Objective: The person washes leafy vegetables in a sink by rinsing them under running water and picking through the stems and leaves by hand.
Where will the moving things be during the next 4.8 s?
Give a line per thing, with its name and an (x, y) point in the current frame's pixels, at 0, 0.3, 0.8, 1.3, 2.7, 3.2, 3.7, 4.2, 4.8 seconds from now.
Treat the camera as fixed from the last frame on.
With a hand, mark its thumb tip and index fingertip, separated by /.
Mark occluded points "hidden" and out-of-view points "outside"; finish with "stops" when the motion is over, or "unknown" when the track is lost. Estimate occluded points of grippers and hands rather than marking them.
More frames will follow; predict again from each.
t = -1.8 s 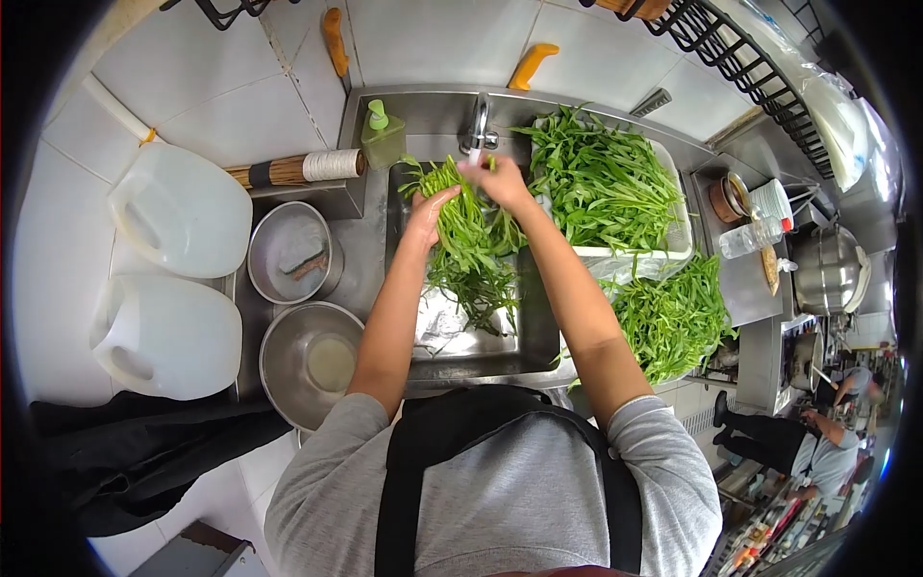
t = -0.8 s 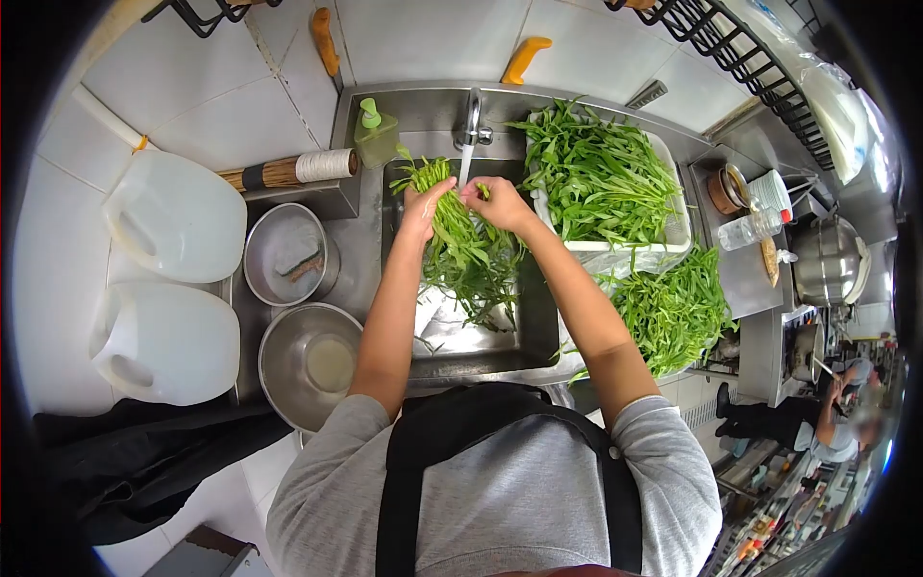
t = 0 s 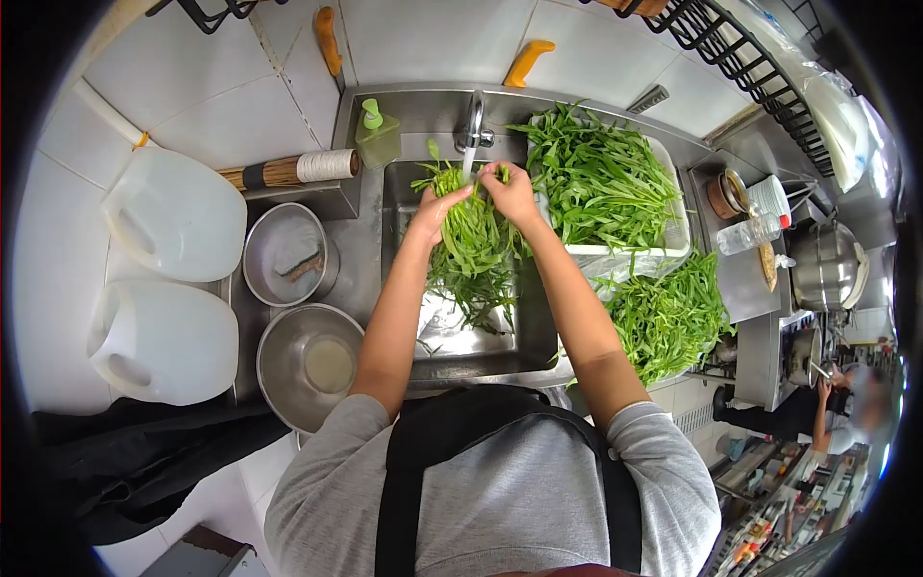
large bunch of leafy greens: (464, 231) (454, 229) (449, 232) (464, 231) (444, 232) (454, 256) (476, 245) (468, 246) (468, 239)
handful of green stalks: (508, 224) (508, 198) (503, 205) (496, 228) (481, 216) (578, 178) hidden hidden hidden
left hand: (472, 190)/(470, 182) (450, 181)/(449, 179) (444, 187)/(443, 184) (459, 194)/(457, 183) (436, 192)/(428, 190) (439, 208)/(432, 206) (473, 202)/(474, 205) (447, 196)/(464, 192) (471, 191)/(470, 186)
right hand: (481, 173)/(482, 175) (518, 148)/(517, 151) (500, 147)/(501, 152) (463, 185)/(474, 176) (458, 163)/(468, 164) (618, 132)/(604, 138) (637, 182)/(689, 187) (467, 201)/(472, 197) (476, 189)/(485, 189)

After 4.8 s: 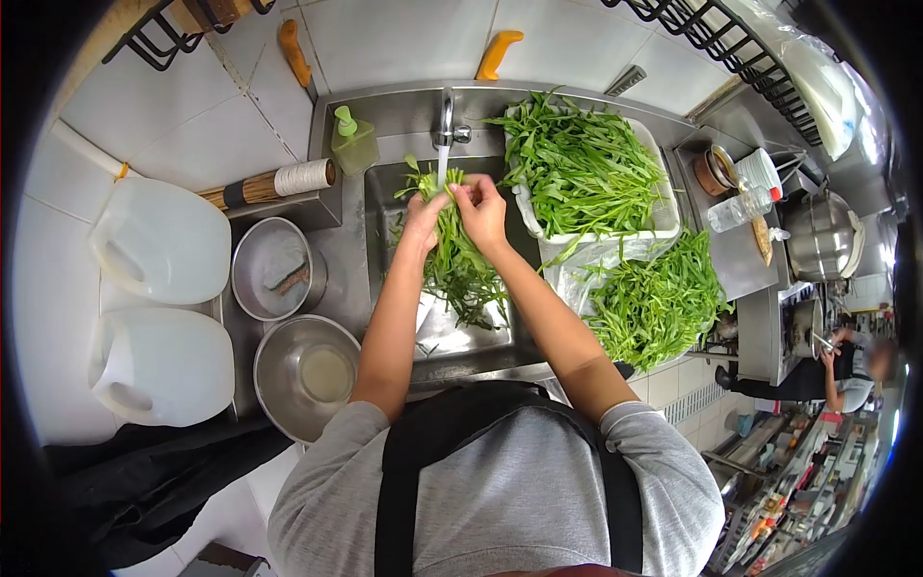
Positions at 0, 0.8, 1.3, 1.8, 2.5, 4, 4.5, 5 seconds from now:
large bunch of leafy greens: (450, 238) (441, 230) (441, 227) (437, 228) (440, 234) (450, 234) (468, 276) (465, 276)
handful of green stalks: hidden hidden (477, 196) (482, 190) hidden (475, 228) (588, 159) hidden
left hand: (449, 189)/(448, 184) (428, 181)/(427, 175) (432, 182)/(431, 180) (426, 182)/(425, 182) (435, 188)/(432, 184) (446, 196)/(448, 195) (455, 246)/(460, 251) (454, 250)/(463, 255)
right hand: (453, 187)/(463, 186) (444, 179)/(448, 174) (495, 161)/(495, 160) (512, 149)/(508, 161) (426, 186)/(443, 182) (448, 181)/(457, 173) (636, 166)/(660, 183) (611, 423)/(632, 429)

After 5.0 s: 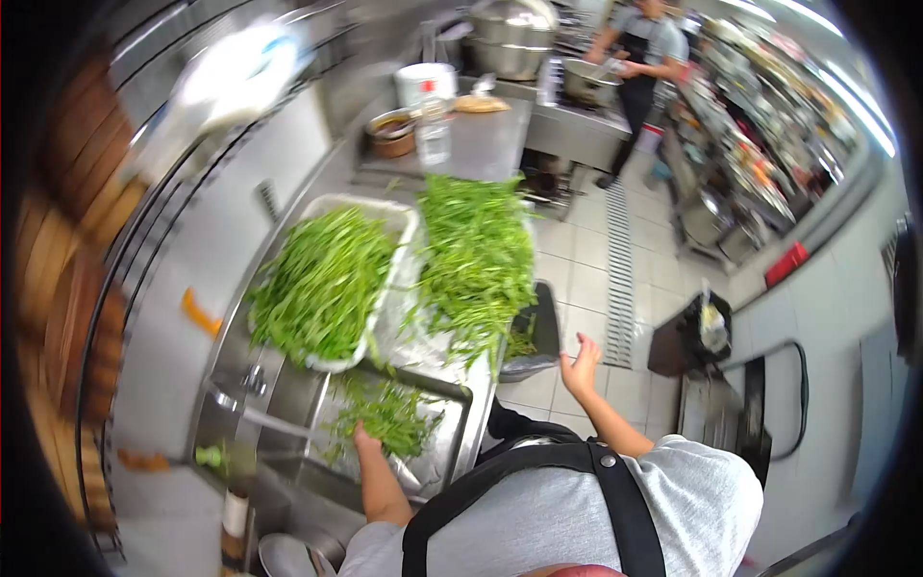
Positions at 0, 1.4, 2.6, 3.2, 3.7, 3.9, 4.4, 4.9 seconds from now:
large bunch of leafy greens: (384, 418) (383, 427) (381, 423) (335, 452) (315, 442) stops
left hand: (356, 417)/(365, 412) (348, 433)/(354, 440) (335, 420)/(339, 428) (291, 435)/(290, 434) (279, 432)/(277, 426) (275, 429)/(274, 425) (268, 433)/(272, 430) (263, 433)/(267, 427)
right hand: (562, 353)/(579, 333) (625, 429)/(630, 432) (551, 400)/(556, 403) (317, 428)/(319, 428) (281, 423)/(278, 421) (279, 413)/(273, 407) (270, 402)/(272, 396) (265, 399)/(268, 399)

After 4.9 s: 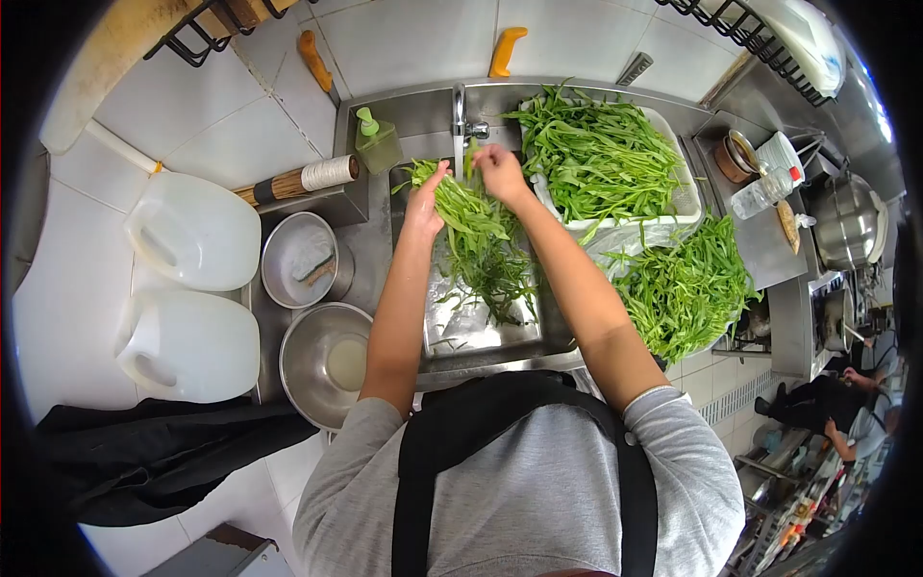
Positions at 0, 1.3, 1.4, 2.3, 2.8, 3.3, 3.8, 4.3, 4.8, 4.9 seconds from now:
left hand: (442, 166)/(448, 167) (466, 192)/(464, 172) (466, 188)/(465, 169) (448, 175)/(445, 163) (454, 175)/(450, 163) (435, 153)/(452, 147) (436, 162)/(446, 156) (451, 160)/(451, 154) stops
right hand: (479, 152)/(478, 155) (460, 179)/(470, 172) (468, 171)/(477, 171) (449, 159)/(456, 151) (462, 146)/(466, 151) (453, 169)/(461, 170) (475, 143)/(476, 148) (468, 162)/(476, 164) (464, 158)/(468, 158) (474, 147)/(477, 147)

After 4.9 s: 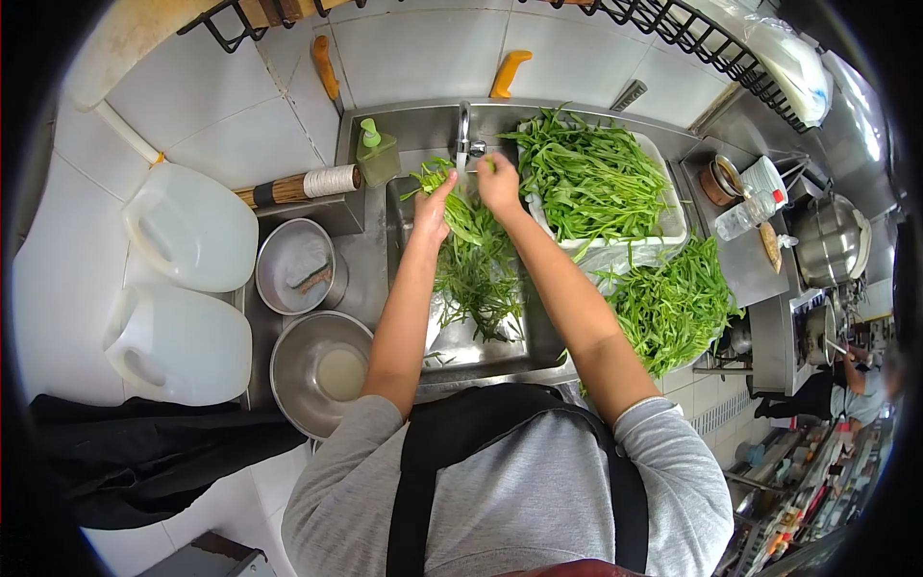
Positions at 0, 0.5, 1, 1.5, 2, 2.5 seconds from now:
handful of green stalks: hidden hidden hidden (505, 239) (501, 240) (516, 219)
left hand: (454, 175)/(452, 171) (446, 172)/(463, 175) (454, 177)/(455, 169) (437, 167)/(453, 161) (448, 171)/(456, 169) (416, 171)/(432, 163)
right hand: (476, 164)/(478, 165) (464, 178)/(469, 176) (474, 166)/(479, 168) (464, 181)/(477, 178) (463, 180)/(472, 176) (508, 158)/(517, 152)

